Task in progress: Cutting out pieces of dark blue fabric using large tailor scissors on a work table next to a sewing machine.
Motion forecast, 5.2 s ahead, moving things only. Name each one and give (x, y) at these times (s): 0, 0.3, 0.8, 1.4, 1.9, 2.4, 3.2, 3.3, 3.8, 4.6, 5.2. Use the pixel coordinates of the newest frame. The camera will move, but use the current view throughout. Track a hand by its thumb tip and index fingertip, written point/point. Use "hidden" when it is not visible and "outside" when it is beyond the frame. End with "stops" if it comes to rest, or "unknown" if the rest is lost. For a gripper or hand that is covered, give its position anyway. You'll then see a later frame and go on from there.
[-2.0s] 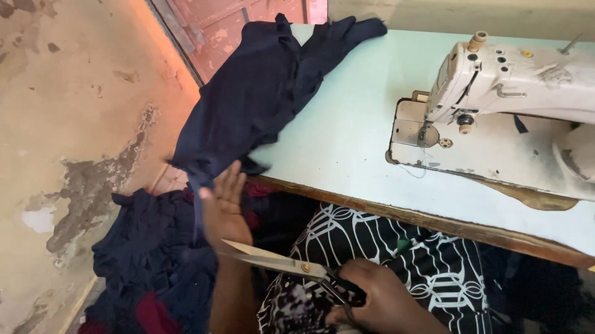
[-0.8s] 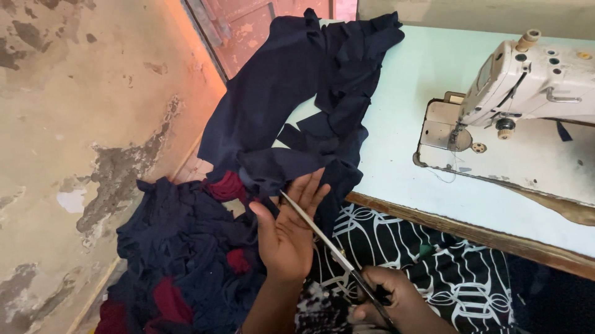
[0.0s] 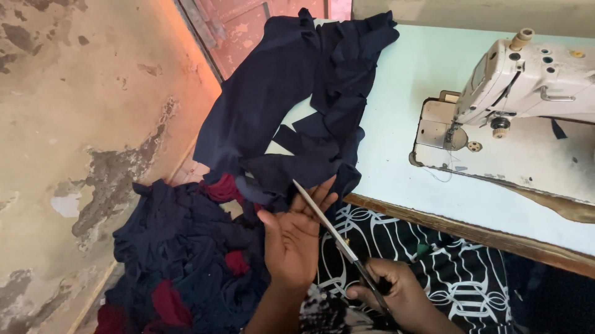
large tailor scissors: (348, 252) (350, 257) (327, 263) (337, 273) (336, 257) (341, 258) (350, 258) (343, 256) (325, 263) (335, 263) (340, 260)
chain of dark blue fabric pieces: (333, 122) (335, 123) (334, 116) (316, 116) (326, 121) (328, 119) (331, 120) (330, 118) (326, 115) (326, 124) (330, 123)
left hand: (259, 214)/(314, 182) (263, 219)/(306, 187) (287, 180)/(311, 168) (208, 210)/(254, 189) (255, 200)/(298, 182) (259, 205)/(291, 176) (271, 217)/(285, 188) (301, 209)/(299, 190) (266, 173)/(293, 162) (237, 204)/(277, 193) (247, 207)/(293, 184)
right hand: (345, 290)/(379, 293) (373, 302)/(351, 296) (337, 316)/(371, 305) (346, 308)/(350, 308) (340, 301)/(368, 301) (349, 298)/(350, 299) (370, 301)/(359, 304) (359, 307)/(357, 301) (341, 313)/(359, 300) (343, 305)/(339, 292) (343, 299)/(361, 303)

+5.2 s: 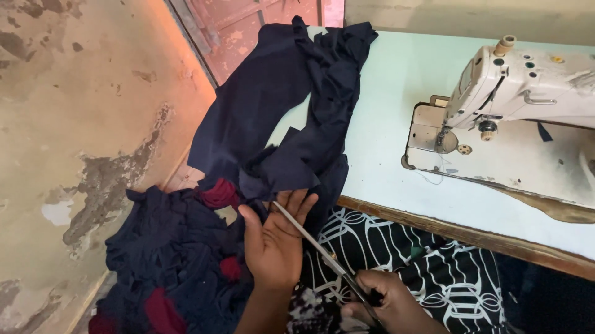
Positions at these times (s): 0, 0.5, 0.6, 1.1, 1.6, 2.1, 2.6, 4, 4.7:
large tailor scissors: (335, 263) (337, 257) (336, 259) (313, 274) (315, 273) (324, 269) (330, 268) (318, 260) (321, 266)
chain of dark blue fabric pieces: (324, 128) (325, 128) (325, 128) (324, 137) (300, 135) (320, 131) (326, 128) (326, 123) (321, 123)
left hand: (241, 212)/(287, 188) (257, 217)/(286, 183) (251, 216)/(284, 185) (305, 214)/(304, 211) (215, 197)/(239, 189) (235, 210)/(292, 196) (241, 213)/(298, 186) (272, 174)/(297, 157) (162, 210)/(201, 201)
right hand: (338, 303)/(356, 307) (337, 299)/(362, 304) (340, 301)/(358, 305) (330, 322)/(345, 310) (331, 321)/(360, 308) (333, 312)/(348, 310) (335, 304)/(362, 306) (329, 306)/(349, 302) (350, 306)/(356, 298)

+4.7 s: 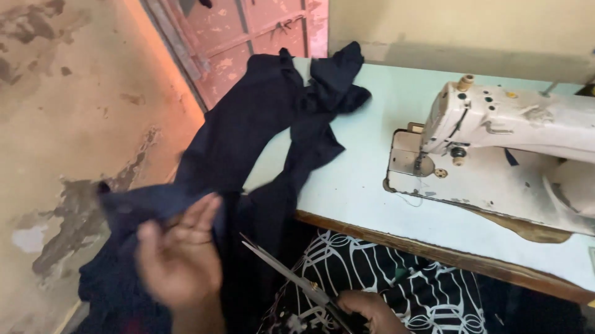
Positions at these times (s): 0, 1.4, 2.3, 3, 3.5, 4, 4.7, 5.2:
large tailor scissors: (309, 289) (323, 266) (315, 282) (291, 303) (310, 292) (324, 289) (324, 288) (328, 278)
chain of dark blue fabric pieces: (307, 148) (304, 143) (309, 148) (305, 158) (289, 143) (329, 158) stops
left hand: (148, 235)/(189, 226) (251, 227)/(286, 192) (225, 233)/(247, 195) (248, 240)/(272, 263) (180, 223)/(215, 203) (217, 228)/(276, 219) (224, 233)/(295, 198) (238, 235)/(289, 191)
right hand: (338, 330)/(344, 322) (331, 317)/(342, 320) (327, 323)/(323, 316) outside/(335, 332) outside/(332, 314) (333, 333)/(342, 326) (329, 327)/(355, 328) (337, 328)/(342, 330)

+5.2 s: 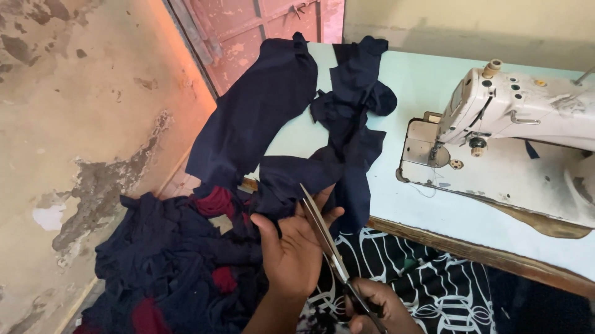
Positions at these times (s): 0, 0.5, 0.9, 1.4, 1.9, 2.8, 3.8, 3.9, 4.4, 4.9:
large tailor scissors: (338, 265) (339, 259) (343, 259) (321, 273) (353, 265) (330, 275) (340, 269) (340, 269) (331, 270) (283, 308)
chain of dark blue fabric pieces: (346, 144) (347, 143) (350, 142) (338, 146) (260, 153) (326, 139) (333, 138) stops
left hand: (252, 219)/(303, 177) (251, 219)/(303, 183) (276, 226)/(305, 207) (276, 181)/(306, 182) (116, 247)/(173, 220) (248, 220)/(302, 196) (255, 226)/(307, 193) (255, 227)/(310, 194) (270, 231)/(287, 212) (254, 245)/(274, 263)
right hand: (347, 313)/(350, 315) (336, 302)/(362, 309) (367, 313)/(353, 320) (328, 311)/(356, 310) (354, 324)/(364, 310) (332, 316)/(353, 315) (344, 316)/(353, 317) (342, 313)/(357, 318) (349, 317)/(344, 319) (312, 332)/(338, 325)

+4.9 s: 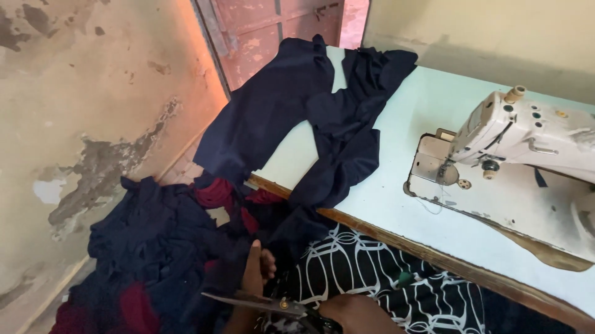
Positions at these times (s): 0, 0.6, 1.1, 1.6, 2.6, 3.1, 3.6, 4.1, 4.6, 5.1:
large tailor scissors: (283, 306) (314, 284) (322, 272) (336, 258) (336, 265) (321, 278) (310, 288) (323, 276) (329, 276) (333, 268)
chain of dark blue fabric pieces: (344, 141) (335, 142) (333, 142) (328, 137) (337, 138) (337, 133) (358, 163) (358, 159) (362, 161) (370, 158)
left hand: (256, 240)/(273, 260) (232, 203)/(272, 205) (246, 211)/(307, 201) (248, 214)/(302, 194) (264, 221)/(300, 202) (313, 187)/(320, 187) (199, 198)/(229, 190) (235, 211)/(294, 206) (251, 217)/(310, 213) (254, 220)/(296, 197)
right hand: (310, 333)/(336, 328) (326, 328)/(335, 321) (323, 312)/(346, 318) (342, 294)/(338, 289) (350, 314)/(341, 318) unknown

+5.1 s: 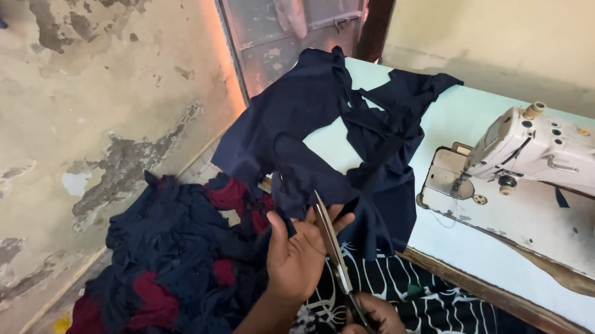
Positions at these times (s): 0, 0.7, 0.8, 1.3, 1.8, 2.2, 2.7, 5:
large tailor scissors: (341, 271) (324, 286) (324, 281) (325, 291) (326, 283) (327, 283) (331, 280) (308, 296)
chain of dark blue fabric pieces: (383, 162) (378, 172) (378, 172) (341, 151) (355, 151) stops
left hand: (269, 215)/(310, 195) (330, 226)/(335, 226) (315, 211)/(328, 228) (195, 193)/(231, 201) (262, 207)/(290, 203) (242, 218)/(302, 220) (246, 219)/(304, 227) (244, 245)/(265, 253)
right hand: (337, 325)/(352, 322) (329, 331)/(360, 328) (323, 324)/(361, 327) (341, 324)/(360, 332) (334, 331)/(347, 331) (334, 330)/(346, 319) (339, 319)/(348, 322) outside/(328, 333)

